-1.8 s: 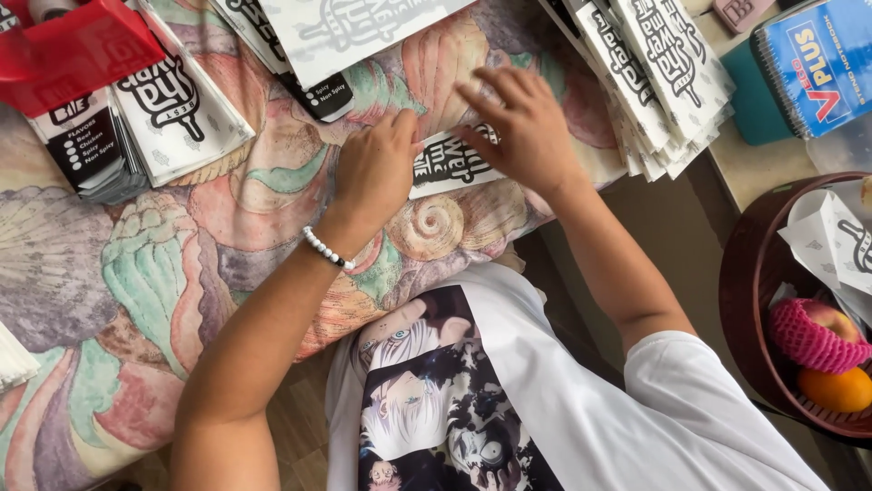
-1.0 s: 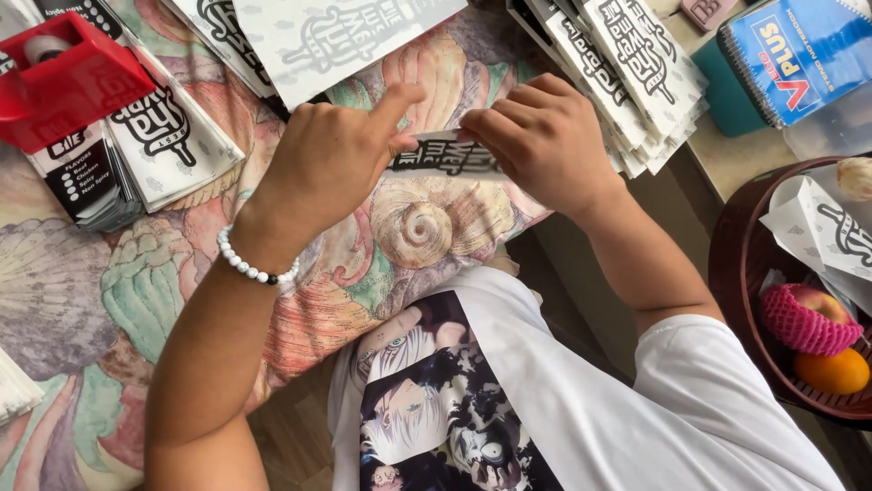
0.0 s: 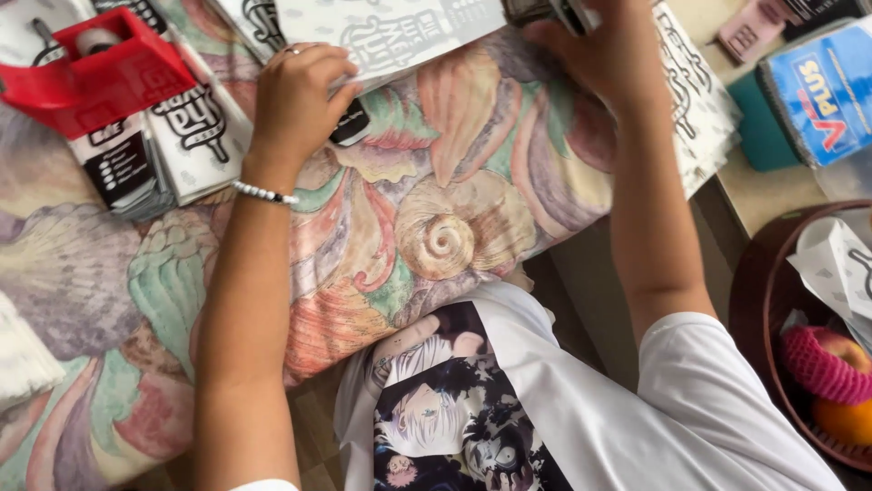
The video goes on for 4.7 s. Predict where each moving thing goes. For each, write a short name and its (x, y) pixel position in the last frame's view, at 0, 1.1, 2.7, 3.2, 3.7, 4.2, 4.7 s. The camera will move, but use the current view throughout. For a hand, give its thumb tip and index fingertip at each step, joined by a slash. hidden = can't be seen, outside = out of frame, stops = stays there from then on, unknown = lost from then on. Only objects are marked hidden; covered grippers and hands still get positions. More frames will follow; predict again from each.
printed shawarma paper wrapper: (670, 55) (654, 78) stops
printed shawarma paper wrapper: (388, 34) (346, 51) (355, 51) (366, 19) (334, 36) (372, 152) (367, 157)
left hand: (357, 88)/(356, 70) (337, 48)/(309, 53) (333, 56)/(308, 22) (330, 28)/(295, 45) unknown
right hand: (499, 35)/(501, 0) (367, 72)/(389, 54) (380, 28)/(394, 41) unknown

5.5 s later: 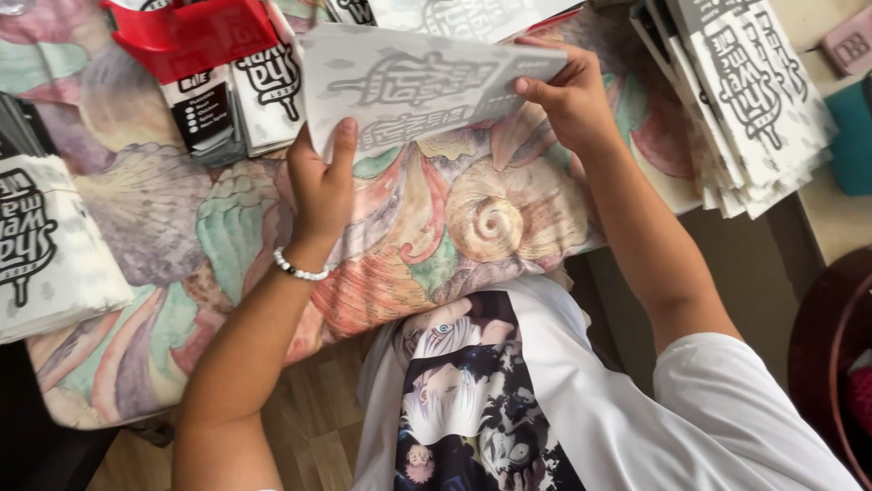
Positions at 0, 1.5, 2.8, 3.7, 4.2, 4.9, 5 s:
printed shawarma paper wrapper: (422, 93) (449, 162) (461, 221) (453, 221) (450, 220) (464, 220) (466, 218)
left hand: (352, 124)/(347, 102) (377, 215)/(377, 177) (356, 148)/(352, 170) (378, 157)/(353, 181) (350, 169)/(342, 170) (385, 184)/(400, 160) (388, 185)/(400, 157)
right hand: (514, 86)/(516, 57) (463, 84)/(471, 82) (449, 149)/(431, 151) (453, 152)/(411, 154) (450, 148)/(402, 154) (507, 138)/(469, 145) (530, 135)/(487, 142)

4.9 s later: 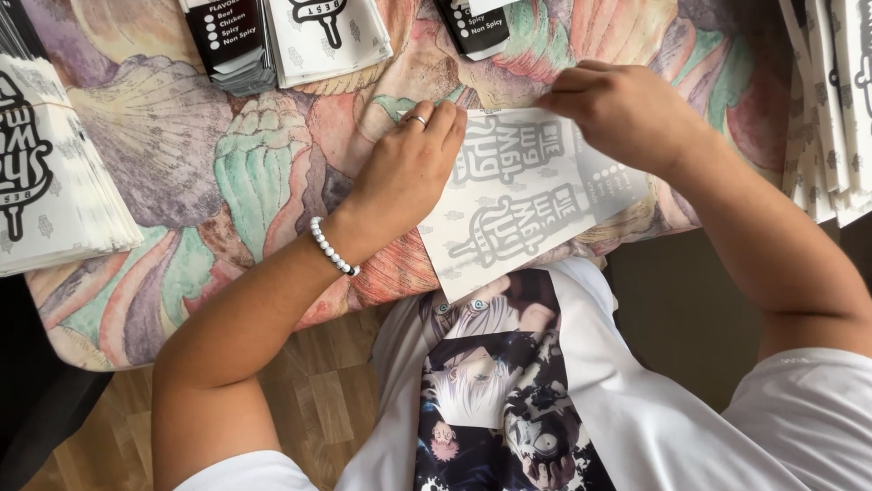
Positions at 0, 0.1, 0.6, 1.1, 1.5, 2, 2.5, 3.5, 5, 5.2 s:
printed shawarma paper wrapper: (520, 194) (522, 192) (522, 190) (522, 190) (519, 197) (526, 188) (515, 196) (509, 188) (519, 191) (629, 108)
left hand: (437, 142)/(457, 114) (439, 144)/(458, 111) (424, 134)/(463, 106) (428, 137)/(479, 109) (438, 137)/(492, 110) (442, 141)/(494, 105) (437, 131)/(460, 116) (413, 138)/(450, 115) (509, 144)/(508, 126) (545, 109)/(534, 99)
right hand: (585, 101)/(537, 104) (612, 101)/(559, 103) (617, 113)/(561, 101) (615, 117)/(543, 104) (608, 116)/(533, 103) (666, 118)/(652, 112) (525, 143)/(523, 133) (611, 136)/(602, 122) (655, 121)/(697, 60) (766, 165)/outside

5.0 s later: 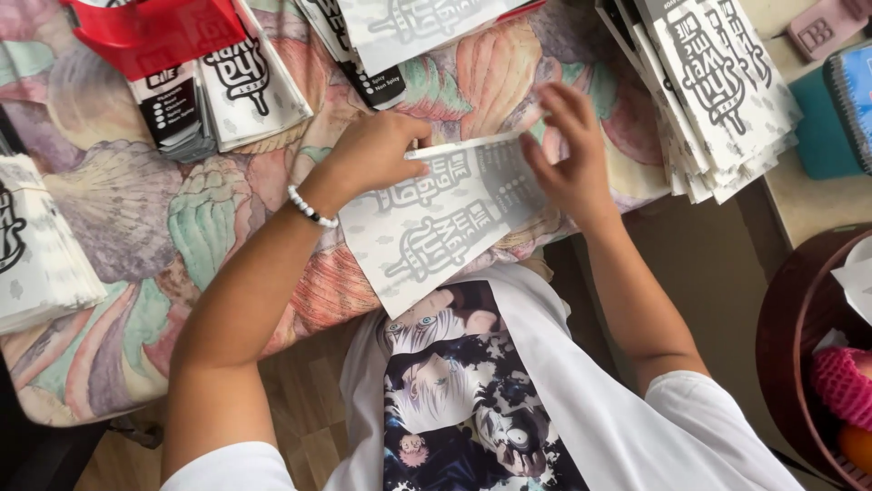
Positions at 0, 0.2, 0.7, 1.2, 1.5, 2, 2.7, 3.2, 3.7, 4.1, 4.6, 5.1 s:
printed shawarma paper wrapper: (439, 211) (478, 127) (437, 88) (520, 164) (468, 160) (431, 145) (470, 138) (463, 136) (457, 145) stops
left hand: (422, 173)/(418, 158) (413, 136)/(405, 130) (388, 127)/(374, 126) (282, 143)/(312, 125) (366, 149)/(350, 112) (354, 136)/(352, 131) (381, 189)/(392, 188) (384, 194)/(384, 195) (379, 195)/(380, 193) (368, 198)/(393, 196) stops
right hand: (528, 137)/(538, 85) (585, 154)/(645, 38) (485, 128)/(499, 78) (539, 90)/(532, 74) (471, 110)/(457, 100) unknown

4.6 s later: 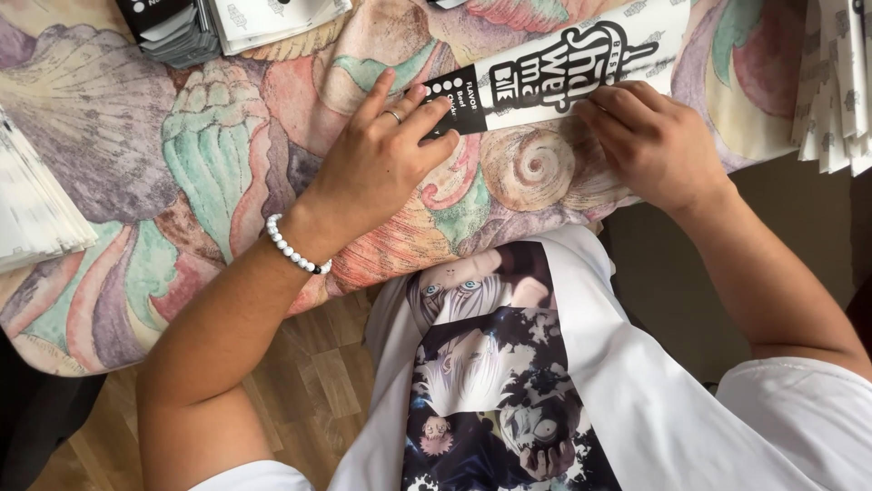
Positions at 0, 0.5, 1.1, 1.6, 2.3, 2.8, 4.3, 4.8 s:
printed shawarma paper wrapper: (545, 76) (543, 79) (541, 80) (542, 80) (541, 74) (549, 71) (542, 74) (568, 53)
left hand: (425, 143)/(454, 136) (421, 137)/(456, 134) (426, 134)/(447, 131) (427, 134)/(447, 129) (447, 128)/(444, 133) (436, 124)/(442, 135) (420, 123)/(471, 116) (433, 132)/(466, 118)
right hand: (603, 112)/(581, 106) (606, 111)/(584, 103) (630, 108)/(605, 101) (630, 106)/(614, 99) (574, 82)/(553, 81) (518, 53)/(506, 59) (666, 101)/(649, 105) (516, 90)/(487, 67)

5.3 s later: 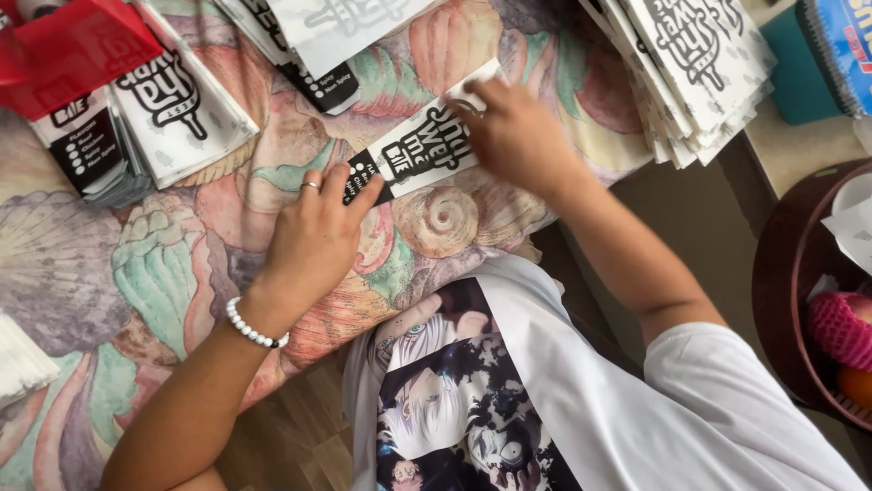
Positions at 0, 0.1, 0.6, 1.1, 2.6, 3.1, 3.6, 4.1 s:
printed shawarma paper wrapper: (425, 142) (431, 139) (430, 142) (435, 138) hidden (674, 8) stops
printed shawarma paper wrapper: (347, 20) (347, 20) (347, 20) (347, 20) (347, 20) outside (348, 18) (343, 5)
left hand: (350, 216)/(377, 184) (353, 217)/(386, 185) (359, 198)/(366, 166) (385, 151)/(369, 151) (346, 83)/(327, 9) (313, 16)/outside (321, 41)/(313, 27) (314, 14)/(311, 17)
right hand: (475, 135)/(455, 119) (438, 197)/(424, 180) (530, 167)/(519, 165) (525, 166)/(516, 162) unknown

